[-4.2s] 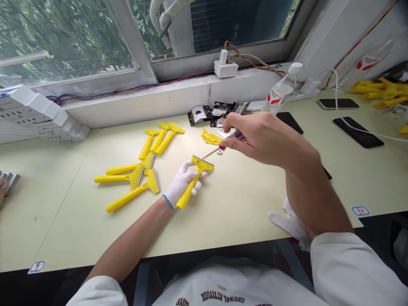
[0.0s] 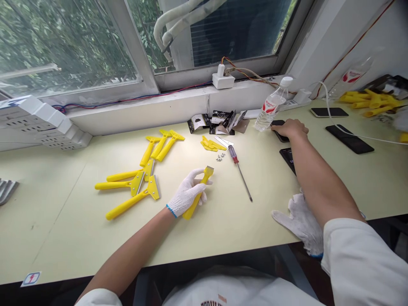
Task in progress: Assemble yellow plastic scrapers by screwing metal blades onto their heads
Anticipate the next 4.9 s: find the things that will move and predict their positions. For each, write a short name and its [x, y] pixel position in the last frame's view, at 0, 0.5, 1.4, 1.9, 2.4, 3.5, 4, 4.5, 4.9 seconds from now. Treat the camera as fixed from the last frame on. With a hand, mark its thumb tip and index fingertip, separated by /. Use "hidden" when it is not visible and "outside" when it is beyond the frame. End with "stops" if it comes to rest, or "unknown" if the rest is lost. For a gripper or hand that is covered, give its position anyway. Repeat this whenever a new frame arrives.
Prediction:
yellow scraper with blade: [200, 191] [174, 194] [137, 198] stops
yellow scraper body: [168, 146] [168, 146] [168, 146] [180, 164] [198, 187] [192, 195] [192, 201] [190, 201] [192, 197]
metal scraper blade: hidden hidden hidden hidden [221, 140] [192, 167] [199, 175] [200, 176] [199, 172]
left hand: [207, 185]/[207, 173] [175, 197]/[184, 186] [155, 175]/[158, 165] unknown
right hand: [271, 128]/[287, 126] [255, 121]/[263, 126] [232, 148]/[235, 149] [226, 142]/[227, 140] [225, 146]/[225, 145] [203, 173]/[206, 172] [209, 179]/[211, 178] [216, 161]/[220, 163] [227, 157]/[225, 157]

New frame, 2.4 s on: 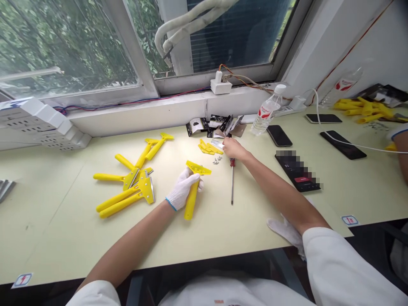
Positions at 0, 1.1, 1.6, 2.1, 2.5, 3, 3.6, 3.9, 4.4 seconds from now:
yellow scraper body: [193, 189] [187, 197] [187, 202] [185, 202] [188, 198] [190, 196] stops
metal scraper blade: [219, 143] [189, 169] [196, 177] [196, 178] [196, 174] [200, 173] [204, 174] hidden hidden
yellow plastic clamp plate: hidden hidden hidden hidden hidden [215, 149] [207, 155] [204, 175] [201, 176]
left hand: [202, 173]/[201, 170] [195, 171]/[194, 174] [199, 174]/[199, 181] [199, 176]/[196, 181] [198, 175]/[198, 177] [198, 187]/[203, 176] [203, 189]/[207, 177] [202, 188]/[206, 176] [204, 182]/[205, 176]
right hand: [223, 149]/[223, 148] [199, 175]/[202, 174] [205, 181]/[207, 180] [212, 163]/[216, 165] [224, 160]/[222, 159] [221, 152]/[222, 154] [206, 154]/[209, 152] [201, 171]/[200, 170] [199, 172]/[198, 172]

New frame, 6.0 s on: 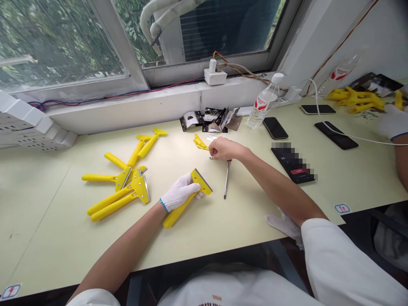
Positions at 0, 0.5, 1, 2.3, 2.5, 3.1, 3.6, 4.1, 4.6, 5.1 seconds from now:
yellow scraper body: [184, 203] [184, 203] [184, 204] [184, 208] [183, 207] [185, 188] [184, 188] [184, 186] [186, 193] [185, 193]
metal scraper blade: [204, 179] [204, 180] [207, 184] [208, 192] [207, 191] [207, 177] [204, 174] [201, 171] [192, 164] [190, 163]
yellow plastic clamp plate: [201, 182] [201, 182] [204, 186] [203, 192] [202, 189] [202, 177] [200, 175] [197, 173] [192, 169] [190, 169]
small metal screw: hidden hidden [195, 178] [196, 177] [195, 176] [197, 166] [197, 164] [194, 163] [184, 168] [182, 168]
left hand: [202, 187]/[205, 185] [202, 187]/[206, 184] [202, 186]/[203, 185] [201, 196]/[204, 199] [198, 195]/[199, 200] [190, 188]/[197, 168] [188, 186]/[197, 167] [188, 184]/[193, 165] [191, 183]/[195, 178] [187, 183]/[193, 181]
right hand: [217, 158]/[215, 159] [213, 159]/[214, 161] [198, 176]/[202, 179] [202, 184]/[197, 180] [201, 183]/[195, 180] [199, 171]/[197, 167] [196, 166]/[192, 164] [195, 157]/[192, 161] [216, 162]/[214, 162] [210, 162]/[208, 163]

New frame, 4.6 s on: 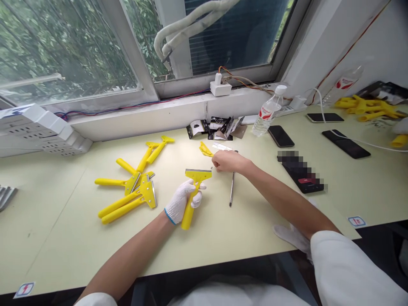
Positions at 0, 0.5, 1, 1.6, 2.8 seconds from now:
small metal screw: hidden [210, 167] [202, 174] stops
right hand: [221, 168]/[219, 169] [216, 168]/[214, 170] [207, 174]/[207, 180] [209, 174]/[208, 179] [208, 173]/[211, 178]

